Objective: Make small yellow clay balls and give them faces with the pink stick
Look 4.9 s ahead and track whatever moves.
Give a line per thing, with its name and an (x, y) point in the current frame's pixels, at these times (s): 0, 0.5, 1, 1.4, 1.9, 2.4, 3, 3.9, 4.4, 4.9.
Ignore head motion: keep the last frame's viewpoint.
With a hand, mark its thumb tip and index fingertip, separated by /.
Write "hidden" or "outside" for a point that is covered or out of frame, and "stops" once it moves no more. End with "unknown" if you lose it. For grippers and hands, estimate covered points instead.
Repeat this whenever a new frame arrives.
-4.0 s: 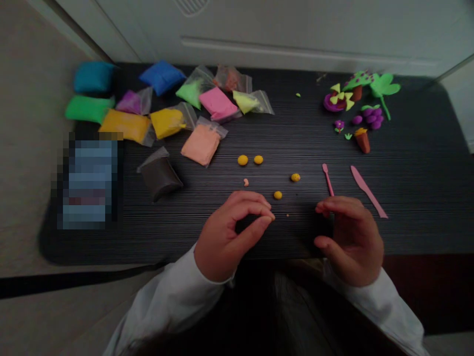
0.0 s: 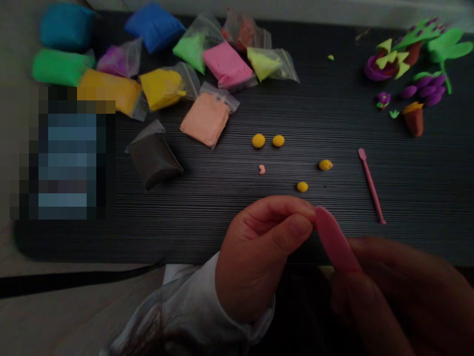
pink plastic clay knife: hidden hidden (342, 261) (341, 259) (335, 252) (330, 251) (323, 249) (324, 244) (315, 229) (361, 224)
tiny bit of peach clay: hidden hidden hidden hidden hidden hidden (291, 221) (291, 216) (291, 208) (291, 201)
left hand: (311, 217)/(314, 223) (310, 221)/(314, 217) (317, 228)/(320, 224) (310, 222)/(317, 221) (307, 219)/(311, 216) (300, 213)/(302, 209) (298, 213)/(300, 207) (296, 209)/(300, 212) (284, 196)/(290, 203) (290, 199)/(297, 214)

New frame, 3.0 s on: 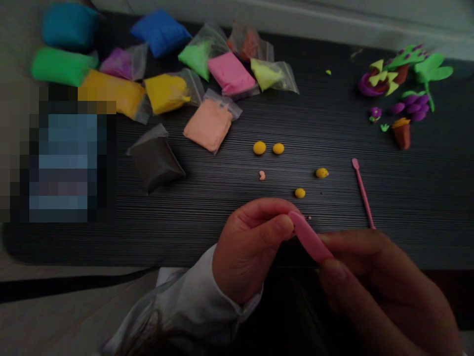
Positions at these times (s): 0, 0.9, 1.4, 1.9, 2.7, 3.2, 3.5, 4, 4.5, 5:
pink plastic clay knife: (321, 254) (321, 249) (314, 235) (354, 230) (420, 198) stops
tiny bit of peach clay: (291, 226) (291, 222) (291, 215) (291, 207) (311, 220) (319, 224) hidden hidden hidden hidden
left hand: (298, 220)/(299, 214) (295, 216)/(299, 218) (284, 202)/(289, 209) (290, 205)/(297, 220) (312, 220)/(319, 234) (314, 220)/(329, 232) (291, 204)/(329, 219) (282, 199)/(317, 215) stops
right hand: (320, 264)/(313, 247) (324, 257)/(312, 240) (319, 240)/(305, 227) (361, 237)/(349, 219) (356, 257)/(357, 234) (330, 241)/(328, 230) (345, 225)/(355, 217) (396, 225)/(388, 223) (437, 234)/(419, 237) (463, 248)/(435, 248)

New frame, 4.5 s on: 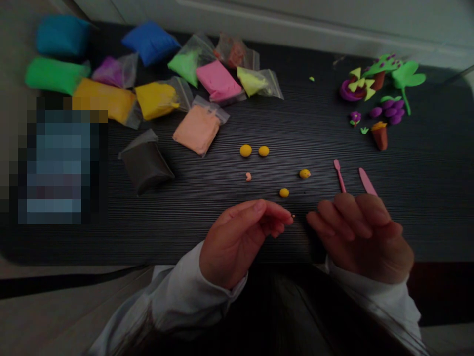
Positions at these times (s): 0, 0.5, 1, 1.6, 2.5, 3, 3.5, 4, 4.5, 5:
right hand: (387, 228)/(377, 231) (403, 240)/(388, 241) (387, 248)/(382, 242) (393, 250)/(384, 245) (417, 250)/(387, 248) (420, 242)/(392, 241) (435, 246)/(397, 245) (437, 247)/(393, 248) (412, 240)/(395, 242) (405, 245)/(389, 243)

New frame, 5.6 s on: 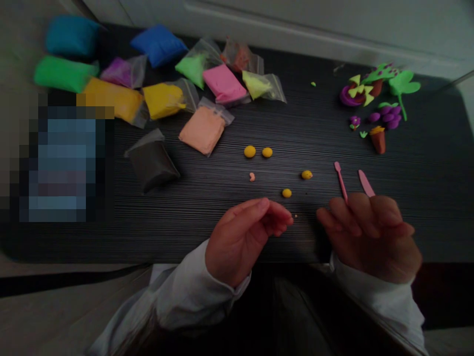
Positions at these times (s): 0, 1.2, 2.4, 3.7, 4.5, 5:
small yellow clay ball: (287, 193) (290, 198) hidden hidden (295, 210) (295, 199)
left hand: (266, 203)/(290, 219) (286, 205)/(288, 196) unknown
right hand: (397, 232)/(388, 230) (328, 213)/(329, 206) unknown

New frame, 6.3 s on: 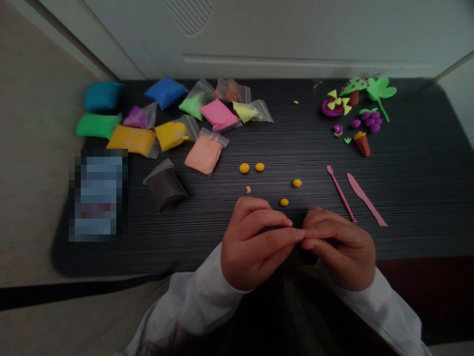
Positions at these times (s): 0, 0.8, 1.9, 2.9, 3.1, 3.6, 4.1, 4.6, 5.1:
tiny bit of peach clay: hidden hidden (261, 216) (257, 218) (259, 220) (266, 225) (273, 231) hidden hidden
left hand: (291, 237)/(303, 235) (278, 223)/(284, 223) (258, 212)/(268, 218) (258, 208)/(256, 228) (260, 208)/(261, 229) (277, 228)/(268, 229) (276, 231)/(273, 233) (266, 224)/(274, 237) (261, 215)/(276, 238)
right hand: (301, 244)/(301, 240) (307, 242)/(294, 227) (306, 238)/(294, 227) (310, 241)/(295, 219) (310, 241)/(297, 220) (310, 238)/(298, 222) (310, 234)/(300, 223) (312, 231)/(304, 222) (312, 230)/(305, 223)

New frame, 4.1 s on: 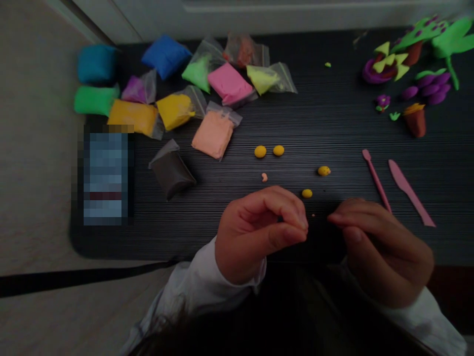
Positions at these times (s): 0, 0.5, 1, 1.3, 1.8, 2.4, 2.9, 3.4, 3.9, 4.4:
tiny bit of peach clay: (306, 234) hidden hidden hidden hidden hidden hidden hidden (327, 218) (328, 220)
left hand: (310, 234)/(306, 237) (297, 224)/(307, 241) (289, 212)/(307, 241) (314, 220)/(326, 243) (326, 230)/(332, 240) (322, 225)/(336, 215) (322, 228)/(340, 224) (320, 227)/(336, 221) (318, 223)/(331, 222) (321, 224)/(330, 222)
right hand: (341, 233)/(333, 221) (345, 230)/(339, 220) (346, 228)/(341, 222) (345, 236)/(346, 224) (332, 240)/(331, 232) (335, 225)/(338, 222) (331, 224)/(334, 223) (328, 224)/(327, 221) (325, 226)/(327, 225) (325, 228)/(329, 229)

